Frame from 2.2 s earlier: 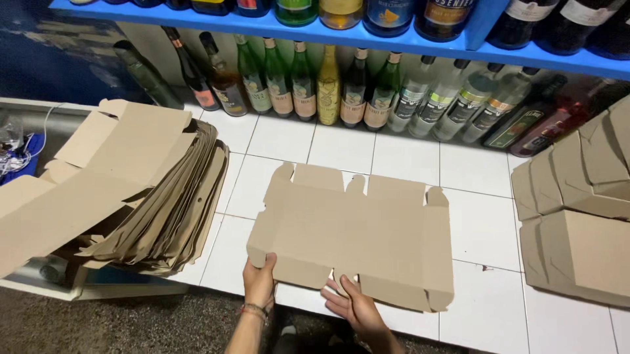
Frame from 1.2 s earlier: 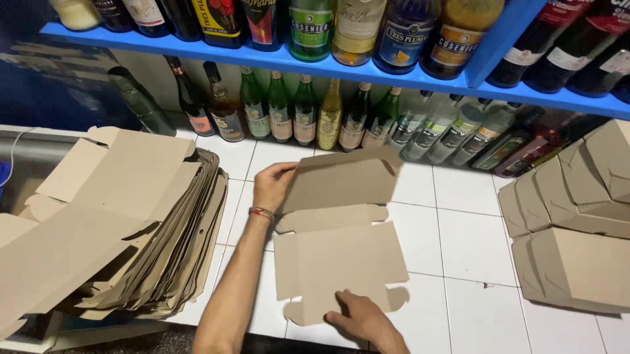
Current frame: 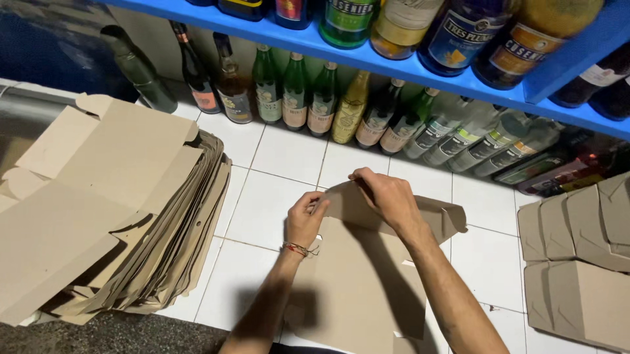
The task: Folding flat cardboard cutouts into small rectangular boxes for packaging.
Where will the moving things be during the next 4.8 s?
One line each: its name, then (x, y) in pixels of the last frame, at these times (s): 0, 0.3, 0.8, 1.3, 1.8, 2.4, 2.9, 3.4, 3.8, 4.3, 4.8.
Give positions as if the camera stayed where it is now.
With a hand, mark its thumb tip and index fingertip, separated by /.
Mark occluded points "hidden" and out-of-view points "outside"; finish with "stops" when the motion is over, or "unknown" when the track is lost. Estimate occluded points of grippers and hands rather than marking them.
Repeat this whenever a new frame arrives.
brown cardboard fold-up box: (366, 264) (363, 262) (362, 265) (359, 266) (348, 260) (355, 267) (343, 268) (336, 268) (338, 270) (334, 273) (343, 269)
left hand: (327, 204)/(325, 197) (325, 209)/(329, 204) (334, 209)/(337, 211) (329, 205)/(330, 200) (299, 195)/(299, 186) (349, 207)/(357, 172) (386, 201)/(388, 197) (370, 203)/(379, 208) (371, 197)/(377, 204) (375, 215)/(371, 216) (354, 211)/(378, 198)
right hand: (359, 185)/(353, 176) (364, 186)/(351, 175) (356, 195)/(344, 191) (351, 201)/(341, 188) (435, 257)/(447, 240) (409, 217)/(410, 207) (396, 220)/(395, 215) (377, 223)/(379, 223) (375, 223)/(378, 224) (372, 224)/(374, 230) (388, 219)/(390, 216)

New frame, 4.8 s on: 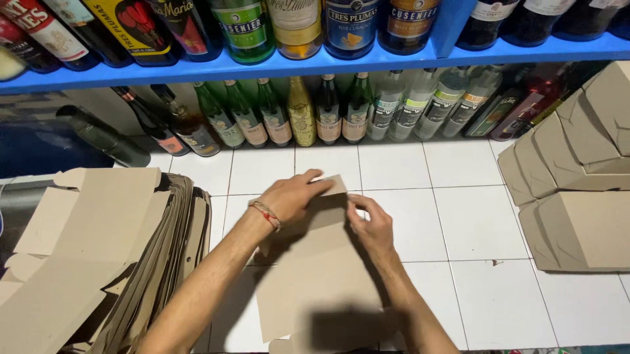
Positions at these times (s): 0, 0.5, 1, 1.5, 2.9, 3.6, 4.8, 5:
brown cardboard fold-up box: (317, 264) (316, 260) (325, 264) (323, 264) (341, 249) (339, 252) (330, 267) (329, 273)
left hand: (312, 207)/(332, 187) (299, 181)/(304, 177) (279, 181)/(279, 181) (243, 212)/(247, 209) (287, 213)/(289, 205) (300, 222)/(307, 218) (299, 225)/(304, 223) (303, 227)/(308, 225)
right hand: (350, 204)/(350, 201) (356, 228)/(379, 205) (377, 320)/(390, 347) (394, 287)/(411, 282) (343, 204)/(337, 197) (336, 197)/(322, 193) (329, 209)/(323, 204) (332, 210)/(326, 208)

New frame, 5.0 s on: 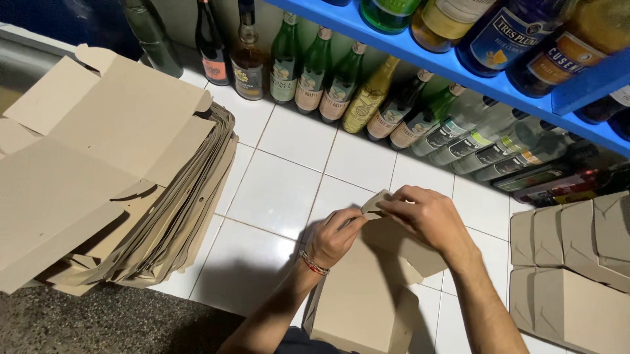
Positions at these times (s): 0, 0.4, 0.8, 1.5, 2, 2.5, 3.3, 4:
brown cardboard fold-up box: (369, 273) (366, 275) (365, 274) (364, 258) (351, 265) (349, 267) (344, 276) (345, 265)
left hand: (359, 219)/(365, 219) (360, 223)/(365, 222) (357, 216)/(359, 206) (323, 198)/(325, 192) (394, 217)/(404, 215) (391, 219)/(401, 217) (385, 231)/(390, 233) (342, 201)/(345, 182)
right hand: (390, 213)/(385, 209) (377, 214)/(380, 218) (383, 213)/(382, 212) (428, 239)/(439, 228) (415, 233)/(417, 221) (390, 245)/(392, 236) (384, 246)/(384, 246) (402, 237)/(407, 230)

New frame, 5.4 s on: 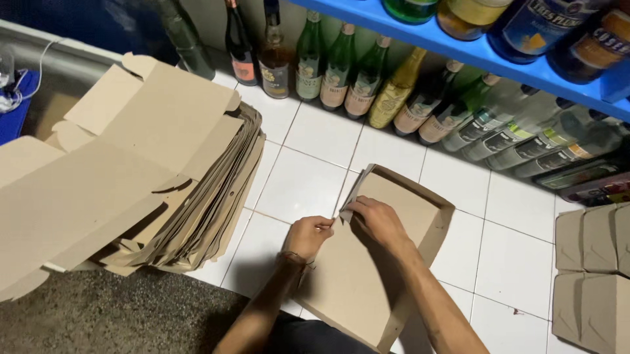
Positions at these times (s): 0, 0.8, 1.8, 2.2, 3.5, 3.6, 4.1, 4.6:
brown cardboard fold-up box: (374, 256) (375, 258) (392, 251) (391, 253) (383, 258) (384, 257) (386, 253) (383, 248)
left hand: (332, 231)/(334, 221) (339, 227)/(343, 224) (343, 229)/(345, 220) (344, 229)/(346, 223) (345, 225)/(338, 219) (342, 219)/(339, 216) (345, 212)/(343, 211) (343, 217)/(339, 218)
right hand: (358, 219)/(348, 211) (351, 234)/(343, 226) (350, 220)/(350, 211) (350, 224)/(350, 214) (340, 234)/(340, 230) (342, 230)/(341, 225) (354, 207)/(351, 201) (356, 206)/(350, 199)

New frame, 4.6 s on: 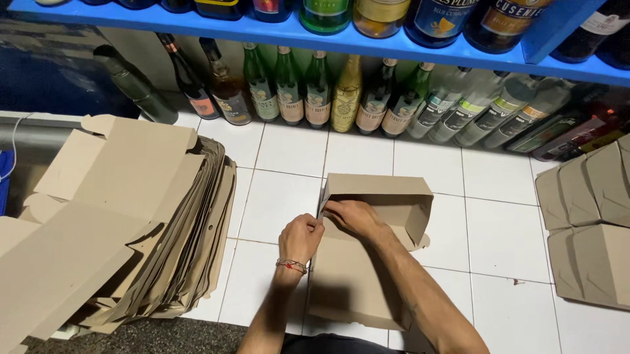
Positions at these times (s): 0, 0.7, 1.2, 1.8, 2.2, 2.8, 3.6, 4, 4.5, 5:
brown cardboard fold-up box: (366, 248) (361, 247) (355, 251) (332, 254) (324, 255) (325, 252) (328, 248) (330, 250) (333, 252) (341, 249)
left hand: (320, 226)/(318, 228) (317, 226)/(310, 227) (314, 228)/(310, 206) (393, 254)/(375, 215) (374, 235)/(372, 219) (362, 239)/(376, 223) (373, 251)/(385, 237) (377, 245)/(380, 241) (370, 242)/(378, 226) (284, 240)/(279, 232)
right hand: (332, 213)/(325, 207) (346, 224)/(338, 213) (397, 251)/(425, 249) (381, 245)/(386, 233) (362, 251)/(368, 235) (367, 251)/(370, 241) (378, 244)/(378, 244) (380, 246)/(376, 247) (382, 237)/(382, 236) (388, 224)/(388, 236)

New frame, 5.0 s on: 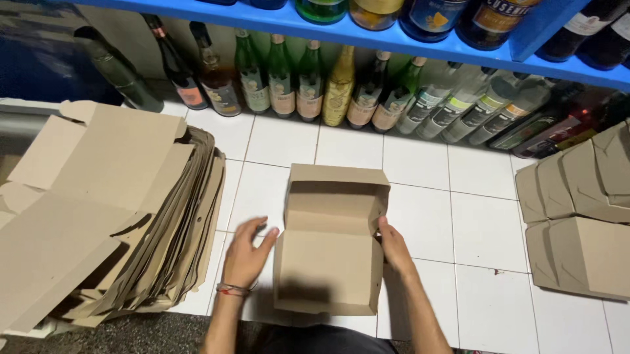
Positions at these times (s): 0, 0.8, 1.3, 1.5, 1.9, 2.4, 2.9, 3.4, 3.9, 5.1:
brown cardboard fold-up box: (332, 239) (349, 226) (351, 203) (347, 201) (343, 198) (338, 205) (338, 216) (346, 232) (411, 245) outside
left hand: (277, 228)/(271, 221) (297, 274)/(287, 215) (310, 228)/(295, 203) (307, 216)/(293, 204) (316, 188)/(299, 194) (309, 186)/(289, 196) (315, 187)/(296, 199) (309, 197)/(297, 200) (345, 216)/(356, 220) (527, 292)/(517, 290)
right hand: (379, 214)/(378, 226) (400, 233)/(401, 232) (380, 230)/(396, 202) (376, 214)/(394, 196) (376, 184)/(385, 196) (377, 178)/(387, 196) (373, 188)/(382, 204) (381, 202)/(385, 206) (475, 257)/(465, 253) outside

